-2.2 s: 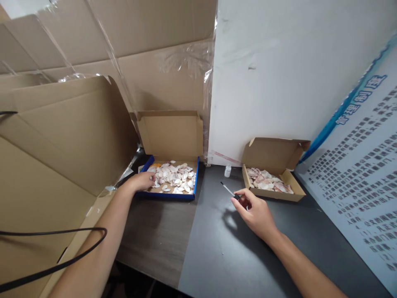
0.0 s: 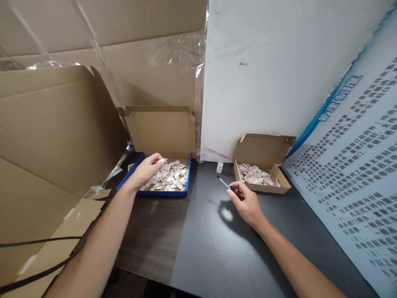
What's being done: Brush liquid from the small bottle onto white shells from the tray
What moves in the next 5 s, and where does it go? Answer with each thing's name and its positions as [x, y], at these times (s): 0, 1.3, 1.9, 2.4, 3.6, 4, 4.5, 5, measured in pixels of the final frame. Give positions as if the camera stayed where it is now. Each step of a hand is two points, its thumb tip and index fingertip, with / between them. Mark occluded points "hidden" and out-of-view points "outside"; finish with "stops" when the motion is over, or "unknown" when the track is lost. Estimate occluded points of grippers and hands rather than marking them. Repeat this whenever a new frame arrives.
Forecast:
small white shell: [163, 161] [217, 191] [218, 191] [219, 190] [211, 184] [213, 186] stops
left hand: [167, 164]/[166, 167] [222, 194]/[217, 196] [221, 191]/[218, 196] [222, 192]/[217, 196] [212, 183]/[211, 189] stops
right hand: [229, 190]/[230, 190] [232, 189]/[235, 202] [234, 189]/[236, 201] [233, 190]/[237, 202] [228, 191]/[225, 187] [228, 192]/[231, 188] [228, 191]/[233, 190] [230, 191]/[235, 191]

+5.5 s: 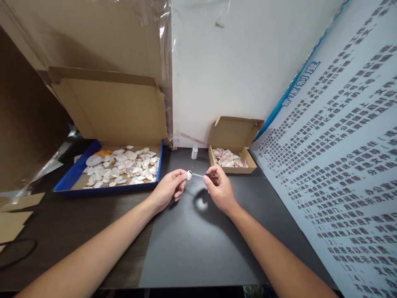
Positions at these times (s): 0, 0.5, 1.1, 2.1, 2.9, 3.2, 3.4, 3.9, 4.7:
left hand: [190, 173]/[186, 179] [191, 177]/[186, 178] [193, 178]/[188, 180] [193, 181]/[188, 183] stops

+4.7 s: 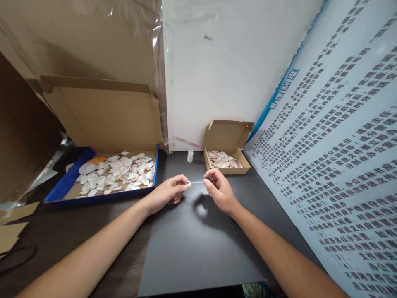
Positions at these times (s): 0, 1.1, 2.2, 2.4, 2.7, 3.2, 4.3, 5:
small applicator brush with black cap: [199, 182] [198, 184] [199, 181] [199, 183] [198, 185] [197, 187] stops
left hand: [191, 185]/[187, 187] [189, 183]/[184, 186] [189, 181]/[184, 186] [188, 179]/[184, 184] [187, 179]/[183, 183] [188, 180]/[183, 185] [184, 181]/[179, 183] [183, 183]/[179, 184]
right hand: [203, 181]/[205, 180] [201, 184]/[202, 179] [201, 183]/[203, 181] [200, 184]/[202, 182] [200, 185]/[201, 184] [198, 188]/[200, 187] [195, 193]/[198, 191] [196, 190]/[198, 187]

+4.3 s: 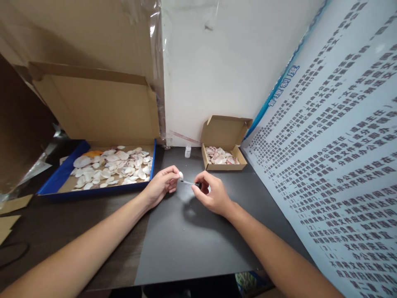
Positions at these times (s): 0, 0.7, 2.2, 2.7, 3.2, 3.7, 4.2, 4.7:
right hand: [193, 188]/[195, 185] [193, 184]/[195, 181] [196, 181]/[198, 178] [195, 181]/[198, 178] [195, 181]/[197, 178] [196, 179]/[197, 180] [196, 179]/[193, 182] [194, 181]/[194, 181]

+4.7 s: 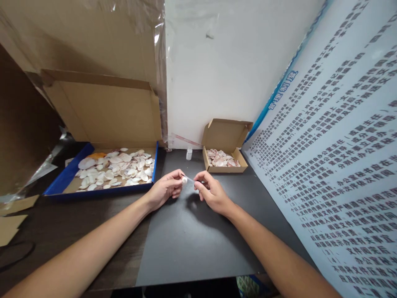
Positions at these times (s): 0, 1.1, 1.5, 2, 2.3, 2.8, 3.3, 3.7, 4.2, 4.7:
left hand: [184, 181]/[182, 181] [186, 179]/[182, 182] [183, 178]/[181, 180] [182, 181]/[180, 181] [181, 184]/[178, 184] [181, 184]/[177, 186] [180, 185]/[177, 186] [181, 185]/[178, 185] [184, 176]/[180, 182] [183, 176]/[174, 184]
right hand: [195, 184]/[195, 183] [193, 185]/[195, 182] [194, 184]/[196, 182] [195, 183]/[196, 186] [196, 184]/[198, 186] [195, 186]/[198, 188] [196, 186]/[198, 188] [197, 185]/[200, 188] [201, 182]/[203, 185] [199, 181]/[200, 183]

